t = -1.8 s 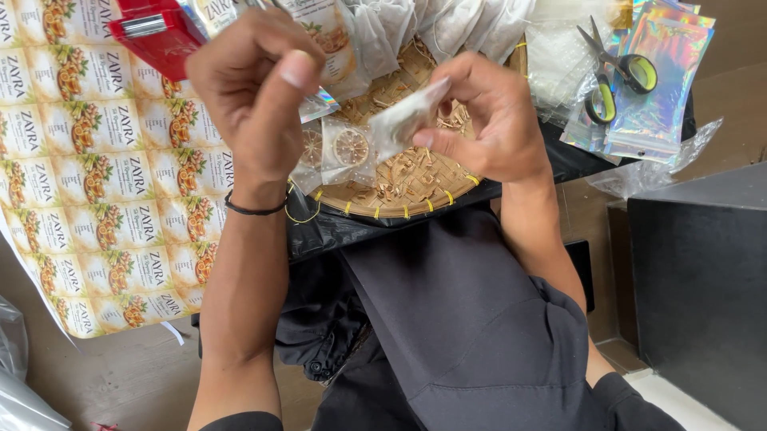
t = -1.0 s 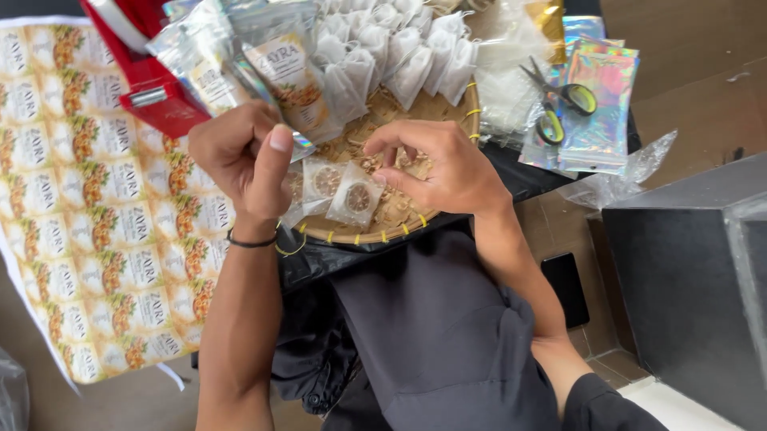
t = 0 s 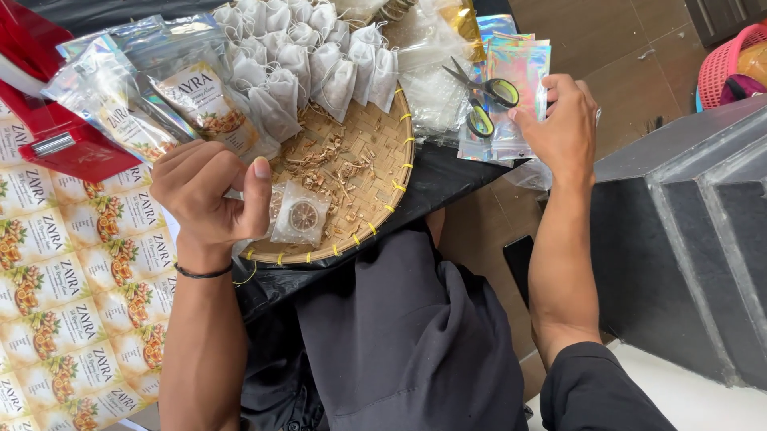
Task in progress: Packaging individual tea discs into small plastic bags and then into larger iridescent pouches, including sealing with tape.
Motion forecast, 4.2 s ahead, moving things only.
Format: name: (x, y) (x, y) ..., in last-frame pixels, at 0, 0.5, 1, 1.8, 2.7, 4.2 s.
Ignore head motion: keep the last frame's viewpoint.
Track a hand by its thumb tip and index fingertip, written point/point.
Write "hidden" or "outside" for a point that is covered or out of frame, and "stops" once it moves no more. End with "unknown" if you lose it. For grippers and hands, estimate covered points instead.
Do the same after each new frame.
iridescent zip pouch: (519, 96) (523, 98) (543, 75) (259, 137) (176, 100) (249, 139)
left hand: (258, 155)/(230, 200) (118, 195)/(150, 230) (263, 174)/(248, 200) (238, 142)/(237, 146) (309, 159)/(262, 107) (320, 183)/(273, 97)
right hand: (515, 114)/(543, 88) (521, 114)/(545, 86) (575, 63)/(572, 57) (286, 111)/(269, 102) (281, 127)/(255, 103) (320, 154)/(320, 147)

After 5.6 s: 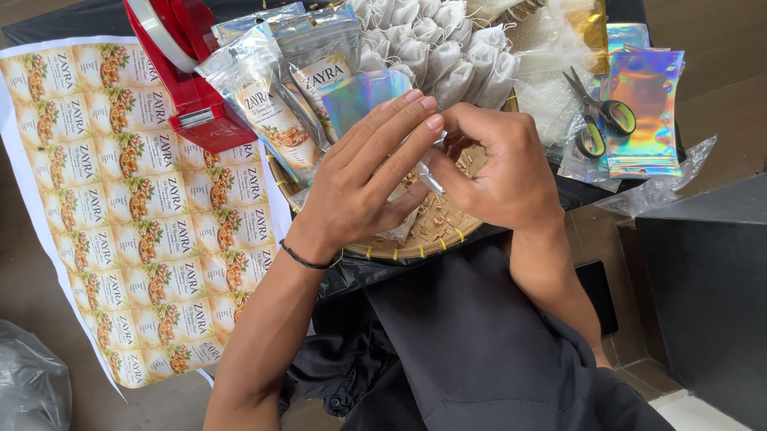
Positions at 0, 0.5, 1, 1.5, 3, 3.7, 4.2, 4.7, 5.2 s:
small clear packet with tea bag and citrus disc: hidden hidden hidden hidden (393, 220) (466, 186) (477, 160) (465, 174) (462, 185)
iridescent zip pouch: (381, 122) (375, 130) stops
left hand: (429, 171)/(440, 120) (427, 177)/(440, 122) (446, 177)/(439, 129) (435, 185)/(439, 140) (420, 171)/(373, 98) (432, 166)/(390, 101) (434, 164)/(399, 106) (418, 161)/(416, 110) (435, 165)/(433, 120)
right hand: (432, 158)/(432, 144) (441, 156)/(439, 136) (428, 167)/(427, 143) (458, 164)/(440, 138) (409, 220)/(387, 170) (470, 212)/(518, 193) (488, 180)/(565, 136) (463, 205)/(451, 158) (474, 207)/(453, 173)

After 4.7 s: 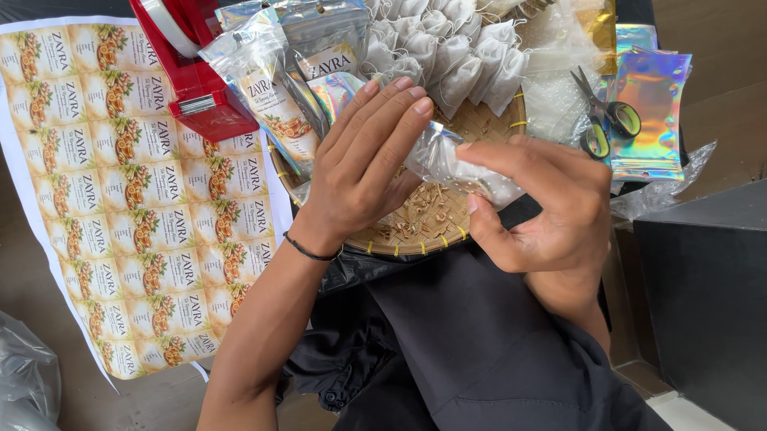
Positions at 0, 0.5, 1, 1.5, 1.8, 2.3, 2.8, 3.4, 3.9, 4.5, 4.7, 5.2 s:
small clear packet with tea bag and citrus disc: (477, 170) (474, 181) (470, 163) (464, 159) (460, 157) (456, 153) (453, 155) (452, 161) hidden hidden hidden hidden
iridescent zip pouch: (386, 129) (387, 127) (390, 133) (389, 132) (387, 132) (388, 131) (387, 132) (384, 138) (394, 147) (408, 157) stops
left hand: (428, 156)/(430, 104) (445, 161)/(447, 114) (454, 181)/(446, 118) (454, 172)/(445, 116) (450, 171)/(439, 110) (444, 176)/(432, 104) (447, 172)/(436, 104) (452, 179)/(451, 119) (454, 172)/(470, 142) (459, 192)/(447, 129) (450, 195)/(446, 120) (439, 144)/(461, 130)
right hand: (475, 202)/(465, 153) (485, 204)/(465, 169) (470, 181)/(479, 145) (456, 179)/(472, 144) (456, 181)/(468, 129) (467, 179)/(469, 130) (455, 172)/(474, 137) (457, 177)/(477, 167) (459, 195)/(447, 172) (454, 182)/(456, 168) (465, 184)/(454, 169) (474, 185)/(458, 171)

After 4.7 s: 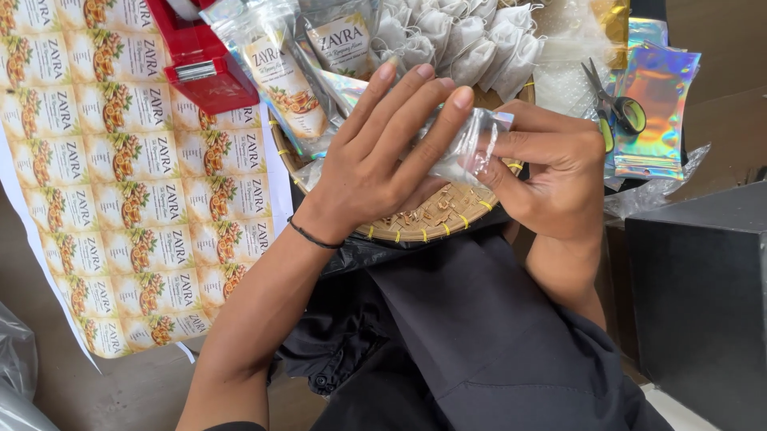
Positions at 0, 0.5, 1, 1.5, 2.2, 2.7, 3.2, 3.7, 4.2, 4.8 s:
small clear packet with tea bag and citrus disc: hidden hidden hidden (375, 123) (414, 97) (405, 100) (395, 123) (398, 127) (396, 129) hidden
iridescent zip pouch: (422, 127) (421, 131) (428, 136) (426, 129) (477, 105) (462, 104) (451, 125) (453, 130) (448, 132) (434, 130)
left hand: (463, 174)/(465, 94) (452, 121)/(480, 105) (475, 136)/(496, 118) (478, 123)/(502, 121) (372, 95)/(325, 39) (399, 116)/(358, 60) (418, 147)/(389, 90) (419, 143)/(389, 106) (420, 149)/(387, 93) (468, 170)/(455, 103)
right hand: (476, 165)/(468, 148) (484, 167)/(470, 151) (489, 206)/(476, 192) (457, 207)/(486, 174) (514, 166)/(490, 122) (482, 157)/(460, 126) (474, 159)/(455, 135) (480, 161)/(460, 137) (477, 177)/(446, 148) (439, 170)/(441, 140)

